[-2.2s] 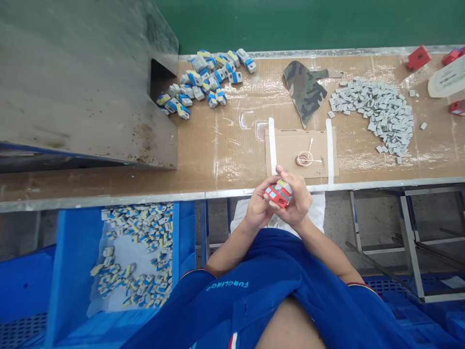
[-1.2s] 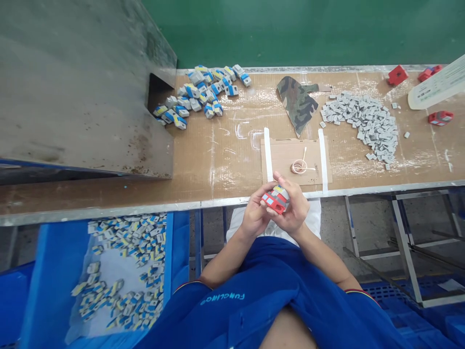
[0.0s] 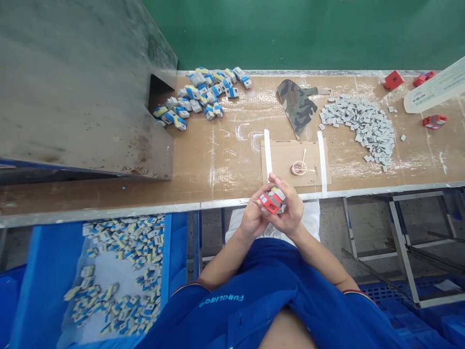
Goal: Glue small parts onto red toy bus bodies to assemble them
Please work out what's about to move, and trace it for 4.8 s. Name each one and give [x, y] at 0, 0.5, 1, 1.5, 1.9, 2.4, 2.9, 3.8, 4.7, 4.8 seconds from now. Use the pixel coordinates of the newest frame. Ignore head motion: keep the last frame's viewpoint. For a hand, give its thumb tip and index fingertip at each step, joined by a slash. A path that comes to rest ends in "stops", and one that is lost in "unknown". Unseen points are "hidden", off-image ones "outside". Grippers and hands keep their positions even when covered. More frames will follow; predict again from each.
red toy bus with yellow and gray parts: [273, 201] [272, 202] [273, 201] [275, 201] [278, 211] [278, 212] [277, 210] [275, 210] stops
left hand: [270, 201]/[275, 184] [269, 199]/[277, 184] [272, 200]/[278, 185] [274, 203]/[278, 184] [270, 212]/[280, 192] [270, 211]/[281, 193] [273, 211]/[280, 192] [270, 211]/[277, 191] [269, 206]/[279, 189] [269, 207]/[279, 189]
right hand: [258, 211]/[276, 180] [258, 209]/[275, 180] [263, 207]/[274, 180] [264, 210]/[281, 179] [266, 220]/[287, 190] [267, 219]/[288, 192] [266, 219]/[287, 190] [264, 217]/[281, 191] [263, 211]/[278, 186] [264, 211]/[279, 186]

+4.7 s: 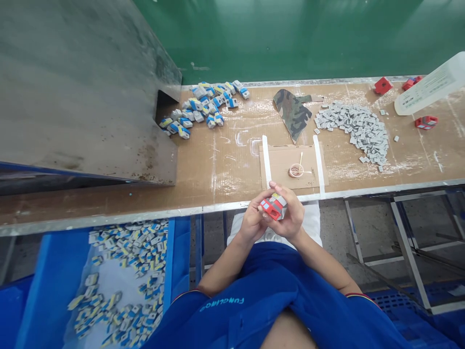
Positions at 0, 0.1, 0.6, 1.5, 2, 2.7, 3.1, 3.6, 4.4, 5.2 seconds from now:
red toy bus with yellow and gray parts: [273, 207] [273, 207] [273, 207] [273, 211] [272, 211] [273, 209] [272, 207] [273, 211] [274, 220] [236, 79]
left hand: [267, 206]/[277, 191] [267, 207]/[277, 191] [265, 206]/[277, 191] [268, 212]/[277, 198] [262, 215]/[272, 195] [263, 214]/[274, 193] [264, 212]/[271, 192] [264, 215]/[274, 195] [267, 244]/[274, 212] [247, 65]/[240, 60]
right hand: [262, 212]/[275, 187] [263, 212]/[275, 187] [263, 213]/[276, 186] [263, 221]/[277, 194] [264, 223]/[272, 194] [266, 223]/[274, 192] [264, 217]/[273, 188] [268, 224]/[277, 193] [265, 257]/[274, 225] [371, 151]/[343, 147]

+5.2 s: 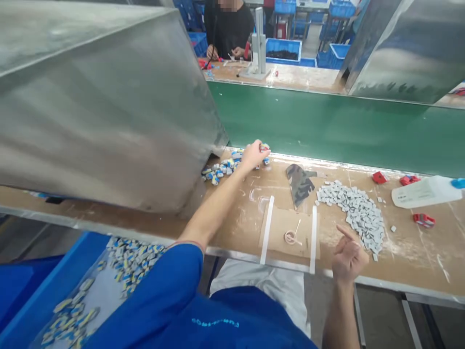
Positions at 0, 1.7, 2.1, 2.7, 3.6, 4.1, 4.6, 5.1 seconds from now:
red toy bus with yellow and gray parts: [264, 148] [300, 132] stops
red toy bus body: hidden hidden hidden [104, 251] [264, 278] [276, 255] [275, 251] [276, 250]

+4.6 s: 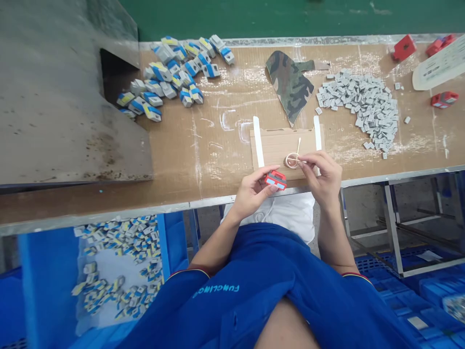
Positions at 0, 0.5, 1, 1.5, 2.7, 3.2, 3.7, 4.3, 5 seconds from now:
cotton swab: [299, 161] [301, 154] [306, 158] [307, 158] [288, 175] [302, 166] [301, 162] stops
right hand: [300, 162]/[296, 160] [305, 155]/[303, 155] [313, 155]/[313, 156] [318, 153]/[320, 157] [292, 178]/[291, 178] [311, 168]/[312, 169] [320, 164]/[321, 146] [363, 148]/[361, 147] [340, 156]/[340, 149]

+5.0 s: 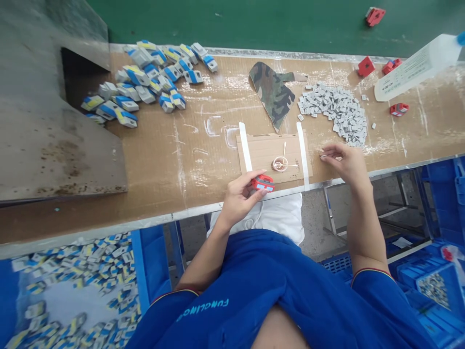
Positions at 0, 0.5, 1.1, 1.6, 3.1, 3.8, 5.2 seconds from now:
red toy bus body: [262, 183] [263, 184] [265, 188] [265, 187] [265, 188] [268, 193] [268, 192]
small gray plastic part: [323, 157] [306, 170] [275, 192] [273, 190] [270, 191] [272, 199] hidden
left hand: [269, 191]/[267, 172] [269, 192]/[268, 173] [270, 201]/[269, 175] [270, 200]/[270, 178] [264, 195]/[270, 180] [267, 202]/[275, 185] [267, 200]/[272, 185]
right hand: [322, 158]/[321, 152] [312, 157]/[307, 152] [276, 191]/[273, 189] [274, 190]/[273, 190] [273, 191]/[271, 199] [270, 200]/[278, 204] [270, 200]/[278, 206]

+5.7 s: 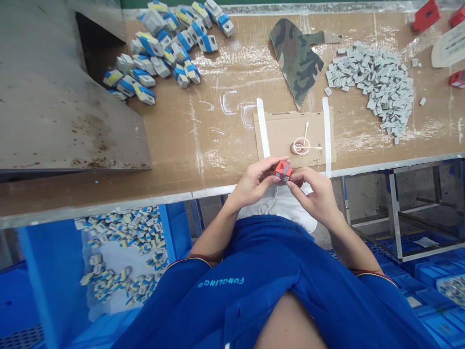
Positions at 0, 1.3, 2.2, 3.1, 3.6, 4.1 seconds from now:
left hand: [282, 179]/[289, 159] [280, 182]/[288, 163] [283, 186]/[289, 168] [281, 184]/[285, 167] [281, 182]/[284, 167] [282, 188]/[286, 174]
right hand: [289, 182]/[289, 186] [286, 181]/[290, 191] [287, 185]/[291, 192] [285, 183]/[290, 190] [283, 182]/[291, 189] [283, 187]/[294, 196]

